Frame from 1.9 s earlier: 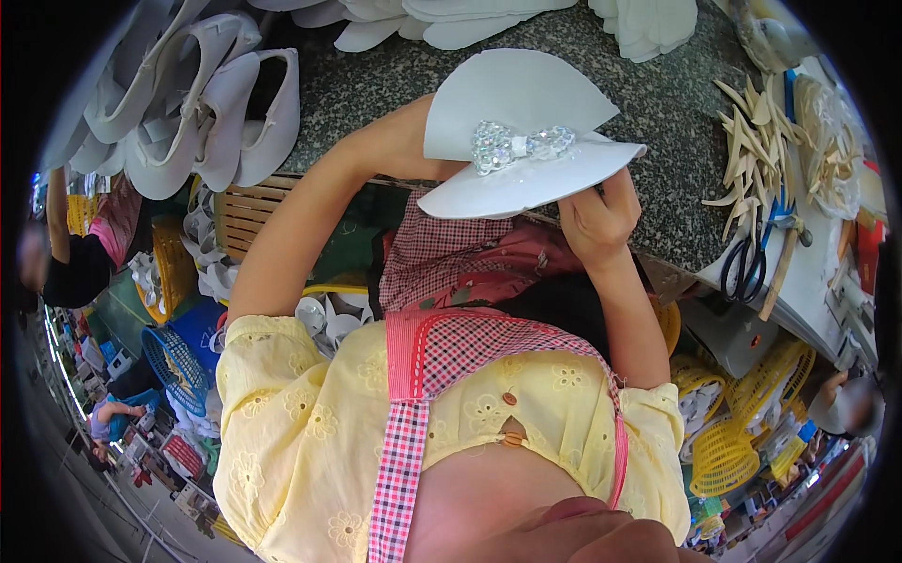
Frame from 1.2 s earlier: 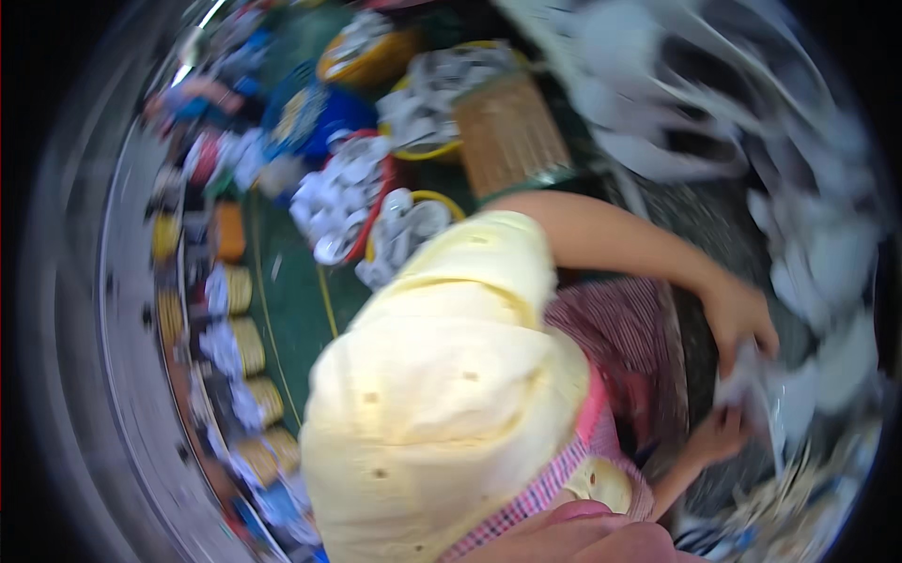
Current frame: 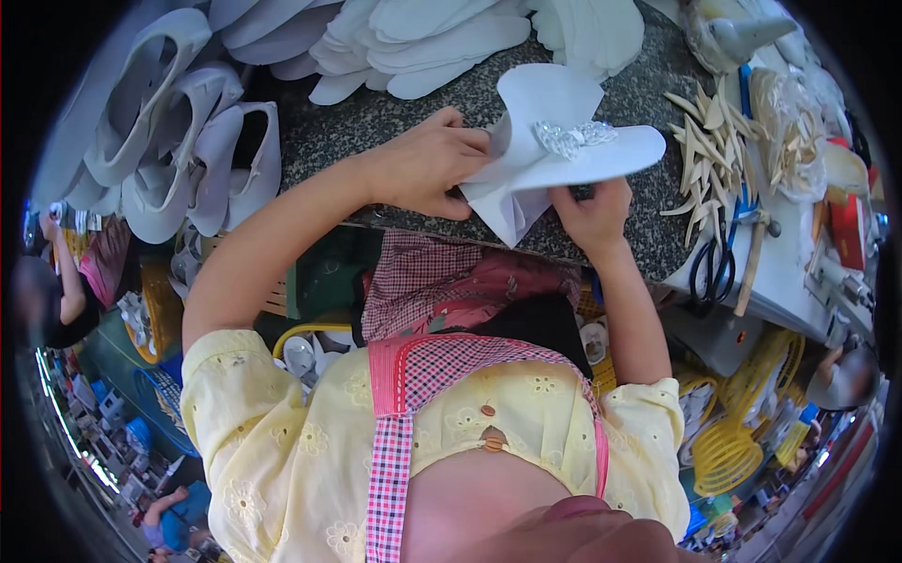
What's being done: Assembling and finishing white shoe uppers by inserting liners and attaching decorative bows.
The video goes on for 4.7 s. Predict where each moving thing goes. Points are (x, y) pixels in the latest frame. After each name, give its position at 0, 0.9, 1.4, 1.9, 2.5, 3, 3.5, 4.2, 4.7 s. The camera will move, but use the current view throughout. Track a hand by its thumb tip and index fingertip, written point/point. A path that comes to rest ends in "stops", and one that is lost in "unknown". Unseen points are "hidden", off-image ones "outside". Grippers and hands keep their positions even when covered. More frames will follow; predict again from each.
white shoe upper with sparkly bow: (552, 148) (546, 153) (549, 213) (609, 154) (560, 107) (546, 128) (547, 114) (498, 152) (481, 134)
left hand: (462, 213)/(487, 184) (467, 220)/(485, 191) (470, 301)/(489, 300) (527, 215)/(539, 212) (510, 190)/(524, 180) (531, 200)/(529, 196) (535, 189)/(529, 184) (485, 231)/(509, 200) (462, 200)/(507, 176)
right hand: (551, 172)/(572, 145) (575, 182)/(586, 170) (524, 240)/(506, 197) (572, 175)/(558, 133) (566, 176)/(573, 156) (579, 171)/(578, 161) (577, 166)/(570, 155) (564, 216)/(553, 190) (524, 208)/(530, 190)

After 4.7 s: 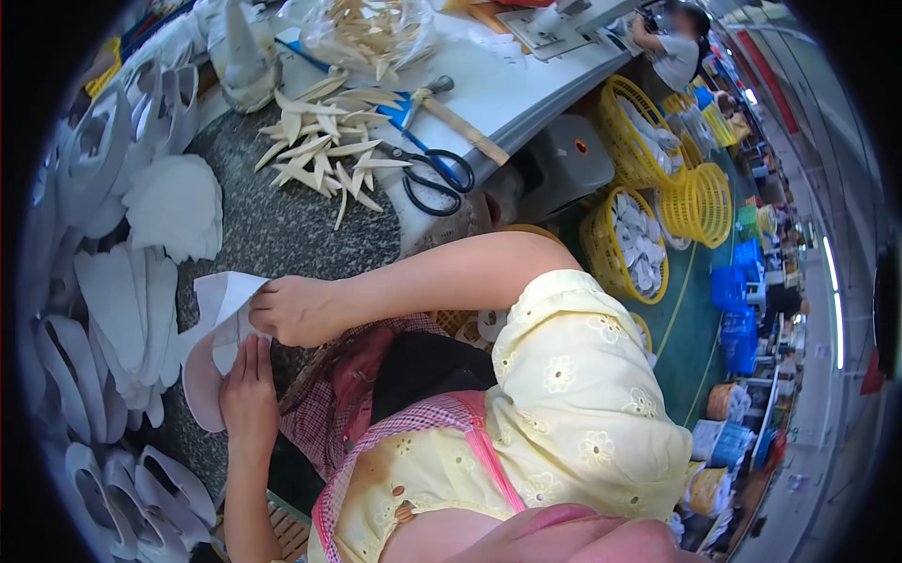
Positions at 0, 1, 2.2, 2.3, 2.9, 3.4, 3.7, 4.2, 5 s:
white shoe upper with sparkly bow: (218, 341) (254, 268) (377, 272) (366, 273) (365, 263) (285, 303) (219, 270) (217, 286) (244, 297)
left hand: (259, 380)/(256, 339) (265, 334)/(224, 270) (371, 320)/(339, 249) (361, 318)/(330, 246) (367, 310)/(334, 244) (293, 336)/(278, 290) (211, 330)/(189, 304) (238, 355)/(228, 349) (285, 357)/(277, 352)
right hand: (287, 339)/(278, 326) (704, 113)/(705, 110) (518, 261)/(516, 232) (569, 236)/(569, 210) (563, 246)/(548, 227) (330, 322)/(299, 289) (278, 309)/(252, 291) (280, 315)/(255, 299) (272, 304)/(268, 298)

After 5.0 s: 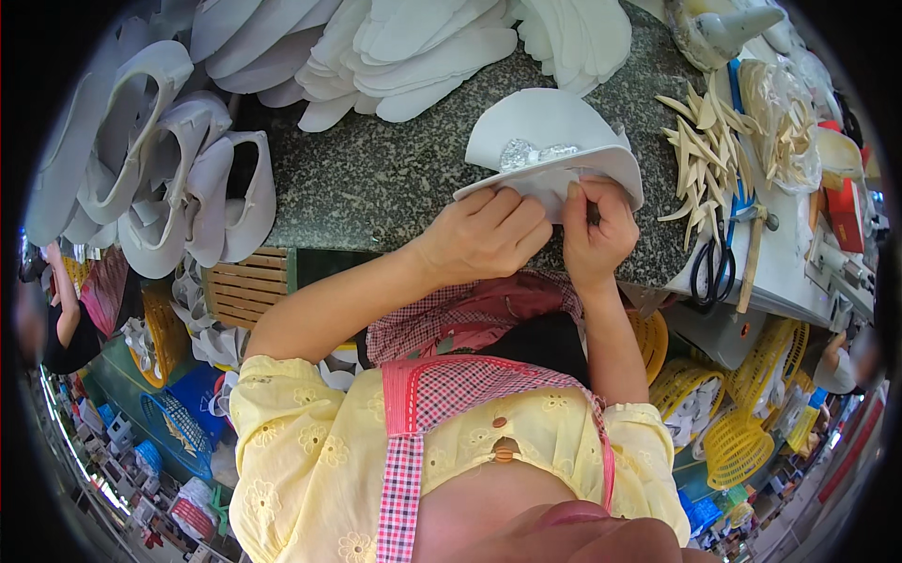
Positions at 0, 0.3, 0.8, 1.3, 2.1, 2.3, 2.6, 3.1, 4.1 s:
white shoe upper with sparkly bow: (552, 152) (558, 140) (567, 155) (565, 157) (573, 144) (589, 145) (555, 163) (535, 168) (542, 162)
left hand: (516, 230)/(522, 222) (535, 219)/(551, 202) (534, 230)/(557, 201) (512, 240)/(518, 220) (539, 230)/(538, 208) (529, 245)/(524, 229) (527, 236)/(528, 218) (508, 233)/(520, 208) (465, 242)/(495, 222)
right hand: (565, 188)/(574, 183) (564, 192)/(570, 184) (584, 183)/(587, 183) (592, 179)/(592, 172) (583, 175)/(589, 173) (597, 163)/(598, 164) (570, 212)/(567, 186) (562, 221)/(550, 191) (587, 215)/(578, 194)

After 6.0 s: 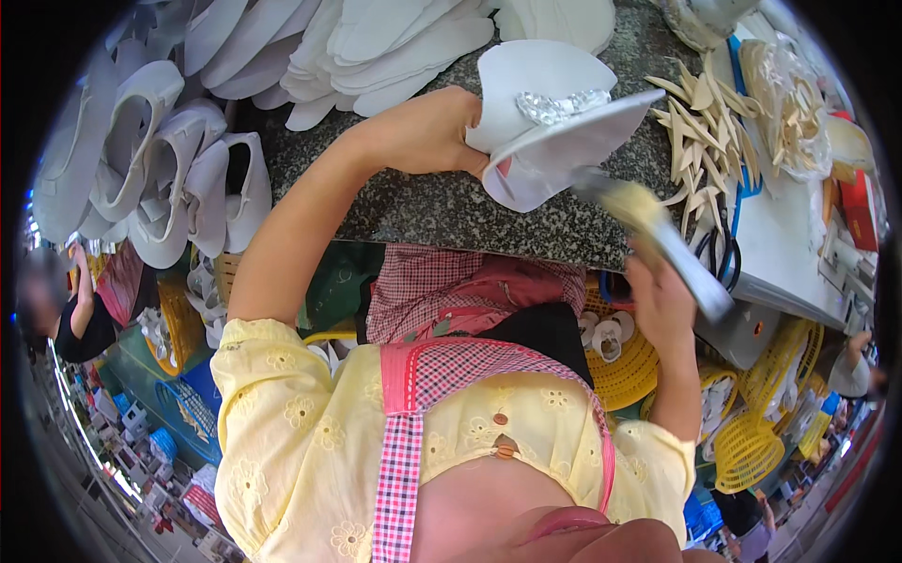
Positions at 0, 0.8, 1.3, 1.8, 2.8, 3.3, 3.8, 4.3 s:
white shoe upper with sparkly bow: (552, 124) (568, 151) (545, 83) (574, 148) (550, 150) (593, 103) (529, 102) (511, 118)
wooden-handled hammer: (648, 228) (607, 218) (768, 240) stops
left hand: (493, 179)/(490, 150) (497, 157)/(516, 145) (462, 138)/(490, 92) (548, 127)/(581, 85) (499, 201)/(512, 176) (569, 104)/(603, 83) (481, 147)/(491, 130) (460, 167)/(474, 153)
right hand: (640, 269)/(654, 245) (596, 243)/(604, 223) (757, 217)/(771, 226) (595, 266)/(608, 233) (545, 242)/(540, 216) (606, 199)/(614, 190) (645, 217)/(655, 196) (701, 192)/(708, 182)

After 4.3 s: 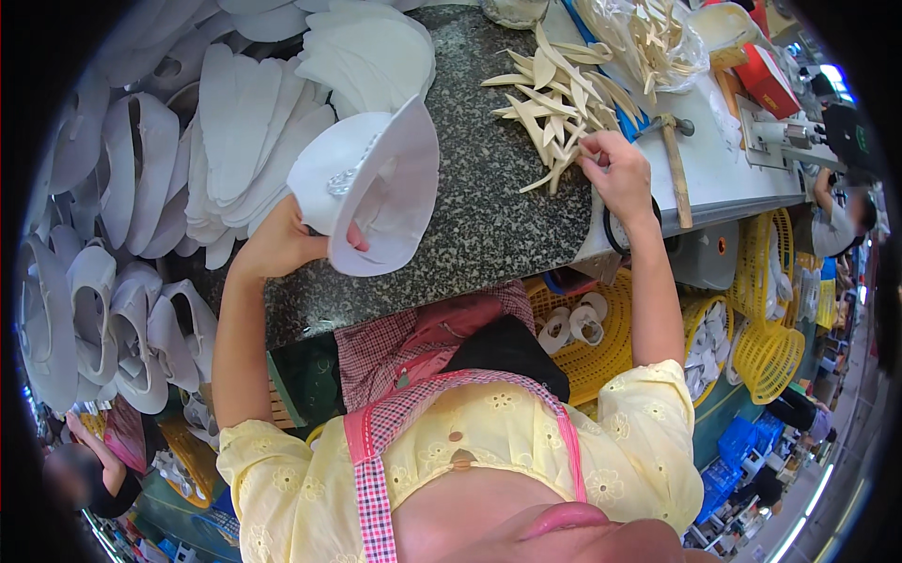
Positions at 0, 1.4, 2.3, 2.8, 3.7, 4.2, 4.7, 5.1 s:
white shoe upper with sparkly bow: (369, 189) (354, 232) (373, 224) (398, 194) (393, 181) (399, 181) (385, 173) (383, 173)
thin beige crescent strip: (585, 152) (372, 245) (382, 234) hidden hidden hidden hidden (384, 206)
left hand: (345, 250)/(351, 234) (343, 274)/(342, 244) (366, 282)/(359, 237) (366, 271)/(374, 243) (361, 264)/(362, 227) (350, 242)/(366, 221) (353, 236)/(366, 213) (350, 244)/(367, 220)
right hand: (584, 156)/(586, 144) (395, 228)/(386, 225) (395, 221)/(392, 214) (414, 209)/(405, 198) (399, 197)/(389, 181) (409, 212)/(400, 199) (406, 195)/(390, 182) (406, 199)/(384, 183)

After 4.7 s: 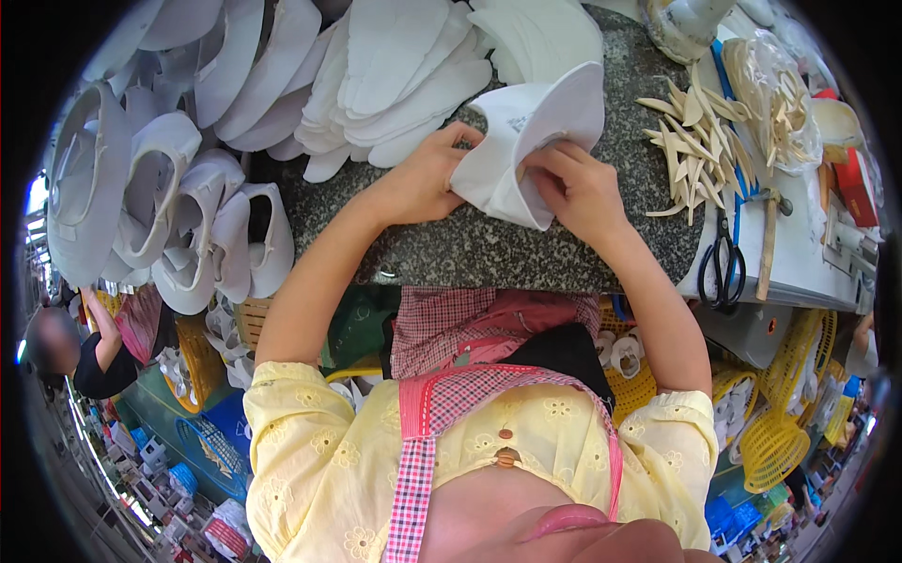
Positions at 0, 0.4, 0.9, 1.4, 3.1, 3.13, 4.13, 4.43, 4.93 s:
white shoe upper with sparkly bow: (524, 146) (520, 146) (611, 145) (611, 193) (602, 174) (604, 174) (574, 186) (591, 180) (591, 168)
left hand: (471, 196)/(495, 178) (463, 203)/(489, 185) (564, 169)/(540, 116) (603, 269)/(594, 220) (520, 223)/(523, 203) (536, 224)/(534, 206) (529, 244)/(521, 225) (518, 251)/(529, 228) (530, 197)/(532, 178)
right hand: (537, 176)/(527, 157) (534, 179)/(521, 156) (594, 210)/(589, 162) (659, 219)/(630, 168) (563, 201)/(564, 173) (581, 206)/(582, 184) (575, 213)/(592, 184) (564, 234)/(592, 197) (563, 232)/(576, 199)

